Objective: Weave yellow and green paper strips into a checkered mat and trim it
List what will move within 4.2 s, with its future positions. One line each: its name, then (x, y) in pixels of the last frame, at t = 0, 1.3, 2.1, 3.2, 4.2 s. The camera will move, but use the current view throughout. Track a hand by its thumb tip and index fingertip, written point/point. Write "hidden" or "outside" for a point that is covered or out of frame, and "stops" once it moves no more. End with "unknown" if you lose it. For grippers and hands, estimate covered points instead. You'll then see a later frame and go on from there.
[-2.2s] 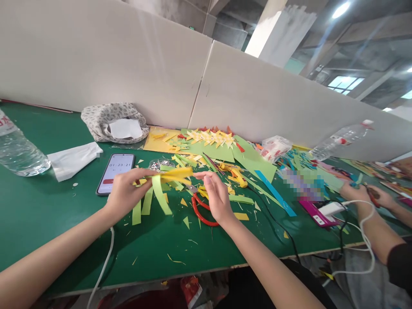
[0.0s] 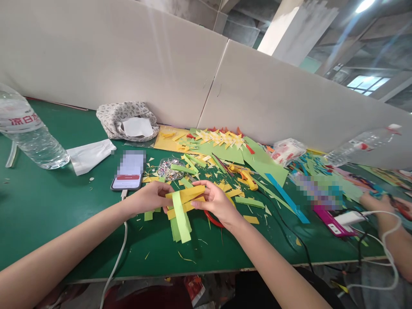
left hand: (175, 204)/(175, 203) (177, 205)/(178, 201) (178, 213)/(179, 203) stops
right hand: (191, 204)/(194, 185) (193, 200)/(193, 202) (193, 201)/(195, 201) (195, 205)/(198, 202) (194, 202)/(200, 202)

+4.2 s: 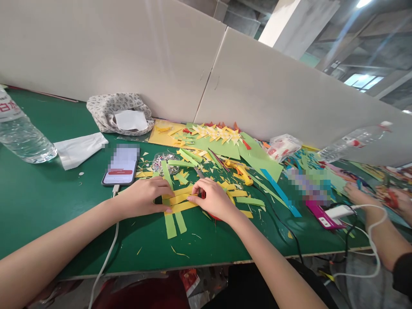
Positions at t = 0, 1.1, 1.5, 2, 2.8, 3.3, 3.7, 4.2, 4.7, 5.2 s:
yellow and green woven paper mat: (177, 202) (171, 204) (168, 205) (169, 203) (172, 206) (170, 206) (178, 206) (174, 206) stops
left hand: (172, 208)/(173, 198) (168, 209)/(168, 193) (166, 192)/(166, 187) (161, 181)/(166, 180) (164, 192)/(175, 193) (162, 199)/(157, 199) (170, 205)/(174, 206) (167, 185)/(169, 186) (171, 197)/(167, 194) (172, 198)/(169, 198)
right hand: (189, 196)/(195, 197) (178, 214)/(170, 185) (178, 217)/(164, 191) (182, 214)/(168, 188) (183, 200)/(176, 192) (179, 206)/(173, 197) (193, 183)/(190, 182) (182, 197)/(185, 197) (179, 201)/(183, 194) (181, 199)/(187, 197)

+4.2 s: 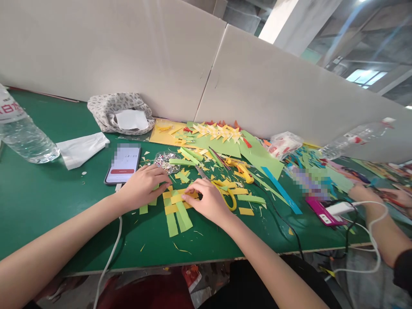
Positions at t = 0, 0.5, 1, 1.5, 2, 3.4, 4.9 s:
yellow and green woven paper mat: (176, 204) (177, 206) (178, 206) (182, 200) (183, 196) (178, 192) (173, 188)
left hand: (169, 183)/(170, 185) (173, 196)/(169, 193) (174, 197)/(171, 196) (178, 192)/(174, 187) (178, 198)/(176, 189) (179, 202)/(181, 195) (178, 191)/(154, 194)
right hand: (183, 196)/(187, 195) (181, 200)/(185, 192) (183, 197)/(189, 195) (185, 190)/(187, 175) (185, 186)/(192, 168) (185, 188)/(188, 171) (181, 197)/(182, 177)

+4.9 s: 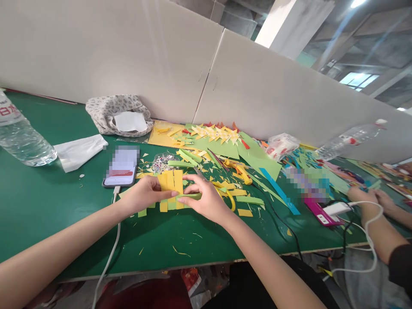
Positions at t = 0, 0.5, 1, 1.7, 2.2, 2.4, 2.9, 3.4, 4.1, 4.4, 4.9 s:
yellow and green woven paper mat: (172, 191) (181, 191) (182, 192) (181, 189) (176, 188) (170, 183) (166, 181) (169, 194) (181, 201) stops
left hand: (177, 193)/(153, 197) (177, 197)/(172, 193) (177, 188)/(173, 189) (178, 201)/(178, 193) (179, 201)/(181, 191) (177, 194)/(177, 187) (176, 191)/(173, 185) (176, 196)/(167, 198) (157, 174)/(164, 176) (156, 178)/(165, 181) (160, 184)/(151, 180)
right hand: (180, 199)/(181, 179) (179, 201)/(182, 176) (178, 202)/(181, 176) (183, 192)/(188, 171) (183, 189)/(187, 170) (181, 197)/(187, 170) (190, 191)/(193, 170) (179, 204)/(178, 183) (188, 200)/(192, 181) (182, 203)/(184, 206) (181, 205)/(181, 208)

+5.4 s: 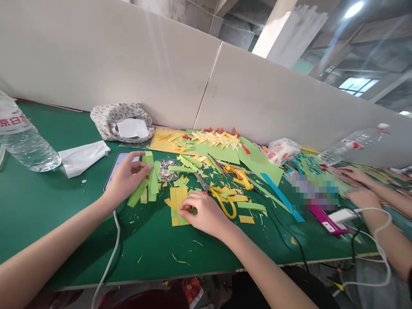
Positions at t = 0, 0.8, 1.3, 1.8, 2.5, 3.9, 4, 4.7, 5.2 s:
green paper strip: (151, 174) (168, 184) (179, 189) (203, 180) (207, 181) stops
left hand: (153, 166)/(148, 156) (169, 185)/(164, 191) (172, 188)/(170, 190) (169, 190)/(170, 188) (176, 214)/(176, 190) (165, 213)/(185, 198) (163, 213)/(185, 200) (172, 210)/(184, 194) (172, 217)/(184, 212)
right hand: (182, 212)/(182, 213) (181, 200)/(184, 181) (178, 198)/(181, 201) (206, 182)/(205, 175) (180, 203)/(176, 187) (195, 211)/(188, 183) (195, 215)/(185, 189) (200, 212)/(181, 192) (204, 211)/(184, 192)

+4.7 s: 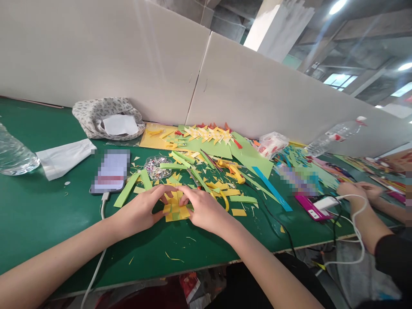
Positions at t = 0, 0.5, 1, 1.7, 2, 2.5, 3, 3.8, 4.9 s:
green paper strip: (198, 178) (198, 178) (198, 174) (165, 188) (170, 188) (171, 189) (169, 192) (166, 204) (171, 206)
left hand: (164, 208)/(176, 191) (164, 214)/(176, 209) (170, 214)/(178, 209) (151, 186)/(164, 183) (159, 189)/(169, 180) (161, 197)/(176, 190) (158, 189)/(154, 191) (157, 201)/(167, 200) (165, 211)/(161, 208)
right hand: (192, 207)/(172, 188) (196, 207)/(175, 189) (204, 180)/(207, 182) (182, 185)/(177, 188) (187, 190)/(183, 189) (185, 191)/(181, 193) (190, 189)/(187, 189) (187, 197)/(184, 200) (184, 200)/(183, 202)

